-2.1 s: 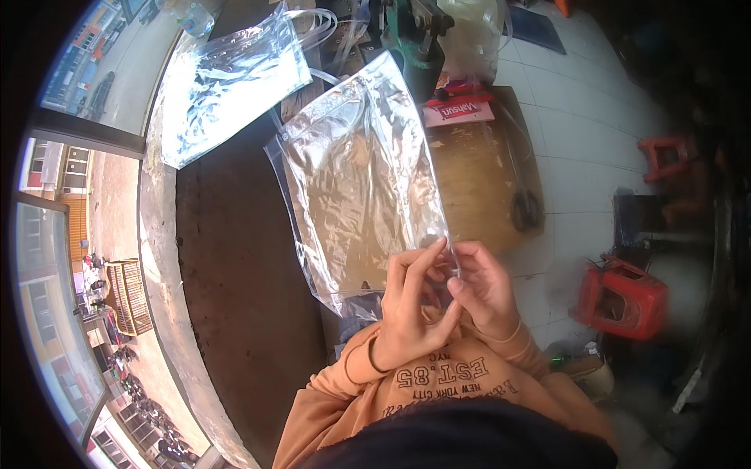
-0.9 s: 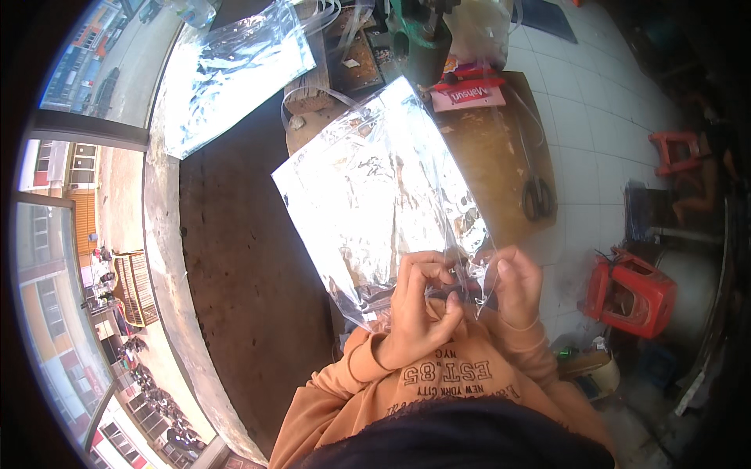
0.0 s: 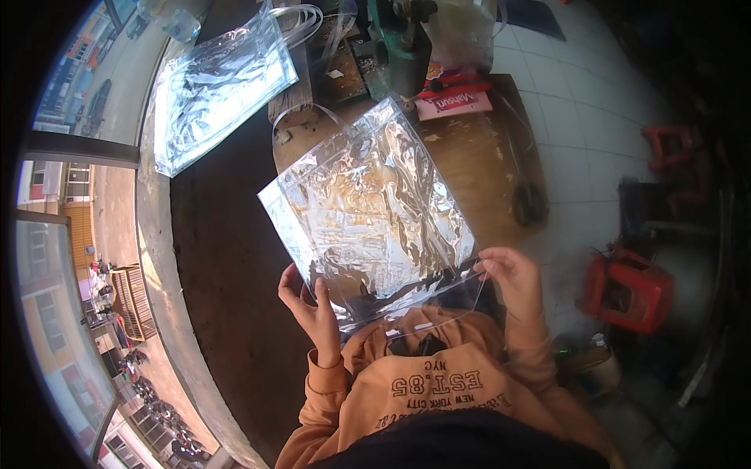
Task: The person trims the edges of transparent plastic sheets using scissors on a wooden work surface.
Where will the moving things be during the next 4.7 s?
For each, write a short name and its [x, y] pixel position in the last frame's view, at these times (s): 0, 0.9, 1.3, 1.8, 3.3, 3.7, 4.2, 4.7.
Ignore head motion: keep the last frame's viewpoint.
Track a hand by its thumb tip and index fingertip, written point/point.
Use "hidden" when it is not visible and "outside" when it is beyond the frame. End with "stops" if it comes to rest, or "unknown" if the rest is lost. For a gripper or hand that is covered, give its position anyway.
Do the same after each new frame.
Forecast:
clear plastic bag with handles: [375, 223] [341, 293] [375, 228] [375, 203] [394, 216] [411, 199] [435, 197] [425, 210]
left hand: [323, 283]/[300, 267] [431, 331]/[403, 323] [493, 344]/[470, 319] [493, 323]/[505, 307] [489, 318]/[481, 326] [528, 320]/[529, 310] [532, 338]/[550, 326] [530, 338]/[549, 327]
right hand: [486, 260]/[480, 254] [414, 390]/[447, 329] [519, 350]/[499, 319] [530, 326]/[509, 319] [552, 251]/[537, 258] [520, 243]/[521, 193] [556, 279]/[496, 253] [552, 261]/[503, 267]

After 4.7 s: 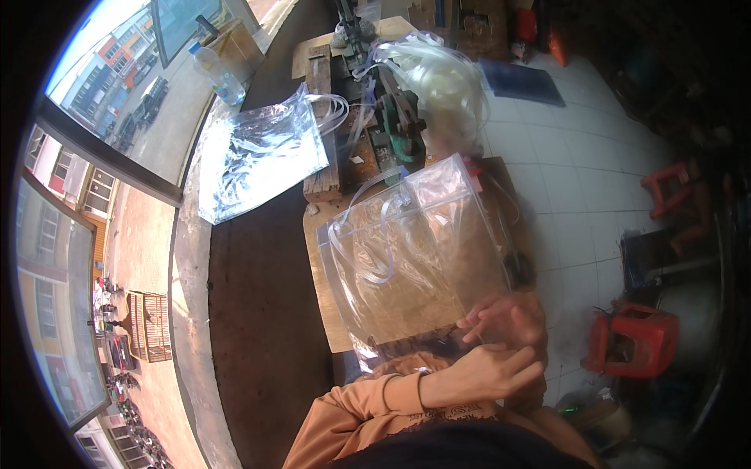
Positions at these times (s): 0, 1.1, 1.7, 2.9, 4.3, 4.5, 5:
clear plastic bag with handles: [417, 267] [408, 287] [412, 272] stops
clear plastic bag with handles: [263, 156] [263, 156] [269, 151] [402, 233] [412, 245] [397, 244] [399, 280]
left hand: [512, 377]/[527, 366] [257, 233]/[247, 218] [240, 195]/[241, 182] [451, 336]/[420, 305] [429, 299]/[422, 312] [438, 302]/[431, 309] [465, 320]/[439, 318]
right hand: [519, 307]/[481, 314] [434, 349]/[429, 337] [423, 364]/[431, 347] [465, 349]/[430, 301] [521, 318]/[524, 282] [466, 331]/[479, 316] [522, 325]/[481, 337]

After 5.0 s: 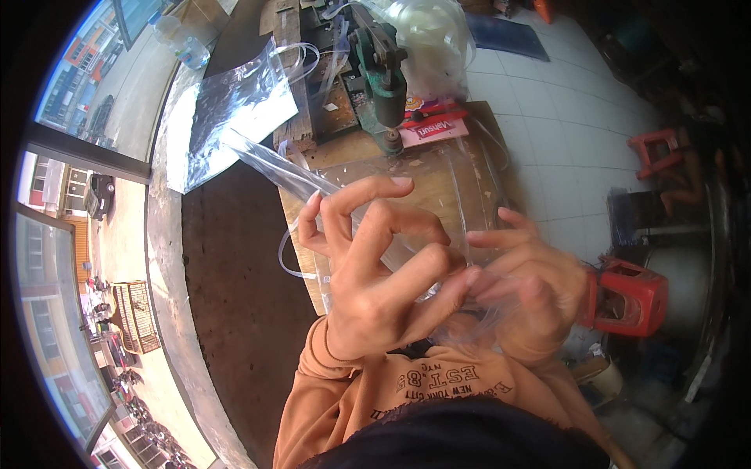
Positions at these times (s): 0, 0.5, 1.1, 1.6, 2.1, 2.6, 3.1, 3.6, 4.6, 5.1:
clear plastic bag with handles: [381, 229] [384, 236] [411, 239] [424, 241] [468, 238] [460, 241] [455, 251] [441, 269] [409, 275] [393, 284]
left hand: [462, 273]/[432, 271] [457, 272]/[435, 266] [482, 265]/[456, 265] [476, 279]/[477, 245] [349, 196]/[315, 185] [322, 169]/[320, 186] [339, 223]/[329, 216] [333, 240]/[374, 210] [366, 248]/[373, 253] [319, 238]/[354, 263]
right hand: [533, 278]/[481, 292] [549, 252]/[479, 305] [544, 258]/[466, 284] [582, 229]/[539, 268] [647, 191]/[623, 241] [611, 162]/[602, 207] [594, 160]/[587, 204] [594, 201]/[575, 231] [460, 251]/[470, 245] [454, 258]/[462, 251]

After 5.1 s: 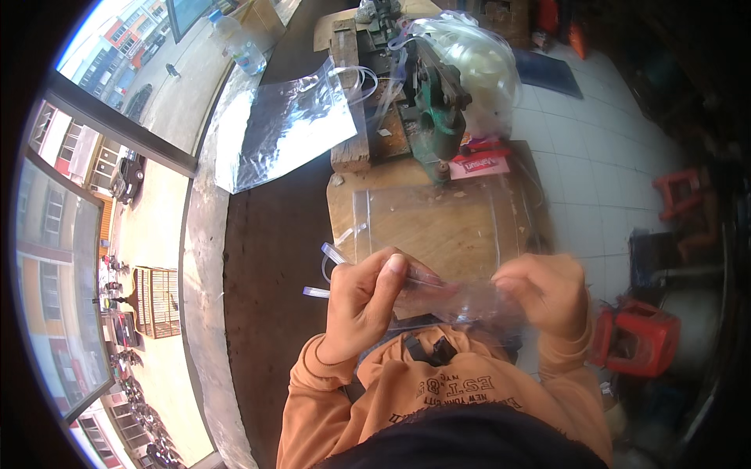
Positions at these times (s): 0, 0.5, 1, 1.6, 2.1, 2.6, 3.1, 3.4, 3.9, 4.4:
clear plastic bag with handles: [446, 299] [249, 267] [372, 272] [374, 271] [378, 272] [376, 272] [372, 272] [373, 274] stops
black-handled scissors: [534, 234] [534, 234] [540, 251] [476, 341] [468, 335] [467, 330] [465, 330] [465, 331] [465, 337] [461, 343]
left hand: [389, 252]/[412, 278] [192, 415]/[198, 367] [452, 312]/[452, 283] [451, 324]/[452, 322] [450, 329]/[458, 322] [448, 330]/[457, 321] [444, 329]/[453, 319] [442, 333]/[453, 323] [439, 338]/[450, 327] [439, 334]/[444, 323]
right hand: [497, 280]/[504, 275] [553, 237]/[559, 226] [541, 268]/[543, 248] [481, 372]/[467, 360] [469, 366]/[458, 350] [468, 363]/[457, 348] [462, 368]/[460, 350] [460, 370]/[458, 349] [458, 376]/[460, 354] [460, 381]/[449, 358]

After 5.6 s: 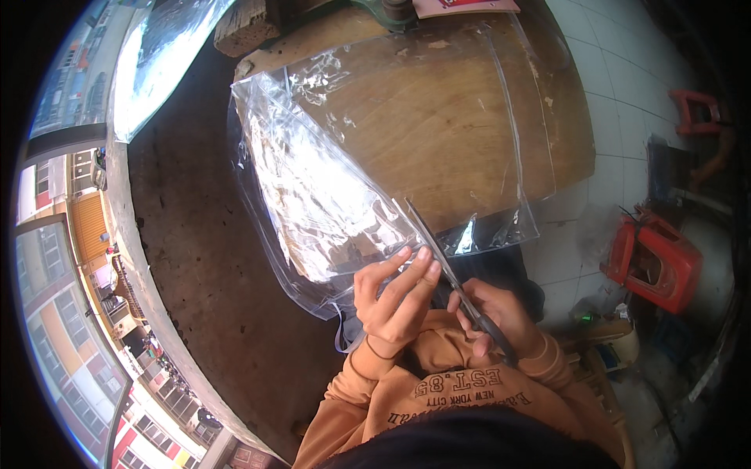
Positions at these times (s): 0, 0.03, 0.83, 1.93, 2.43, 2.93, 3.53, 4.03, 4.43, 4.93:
clear plastic bag with handles: [317, 199] [317, 199] [320, 204] [322, 206] [322, 206] [322, 204] [323, 216] [330, 224] [331, 232] [340, 235]
black-handled scissors: [459, 290] [459, 289] [457, 290] [460, 296] [461, 292] [458, 291] [508, 156] stops
left hand: [427, 275]/[433, 263] [427, 275]/[433, 263] [430, 281]/[438, 277] [430, 287]/[431, 267] [430, 286]/[433, 269] [412, 290]/[418, 267] [390, 296]/[387, 296] [423, 326]/[414, 320] [444, 337]/[434, 339] [456, 349]/[445, 350]
right hand: [456, 361]/[448, 307] [455, 360]/[448, 307] [459, 337]/[444, 306] [467, 366]/[450, 310] [458, 362]/[451, 307] [466, 350]/[456, 302] [517, 210]/[529, 178] [437, 331]/[435, 326] [449, 346]/[446, 337] [607, 183]/[611, 182]

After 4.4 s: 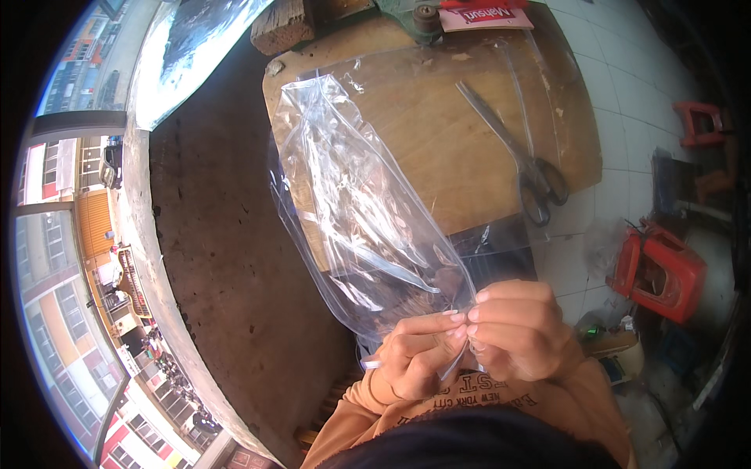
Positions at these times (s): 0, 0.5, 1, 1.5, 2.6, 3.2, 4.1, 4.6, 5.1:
black-handled scissors: [524, 162] [524, 162] [524, 162] [524, 162] [539, 166] [520, 302] [518, 295] stops
left hand: [467, 331]/[459, 330] [476, 345]/[469, 343] [480, 325]/[482, 323] [468, 291]/[471, 248] [451, 223]/[452, 218] [474, 246]/[476, 231] [480, 298]/[497, 254] stops
right hand: [476, 335]/[475, 324] [616, 185]/[620, 184] [487, 315]/[492, 302] [494, 245]/[501, 240] [545, 200]/[552, 161] [516, 342]/[509, 314] [517, 320]/[501, 297] [517, 323]/[500, 296] [511, 324]/[499, 294]

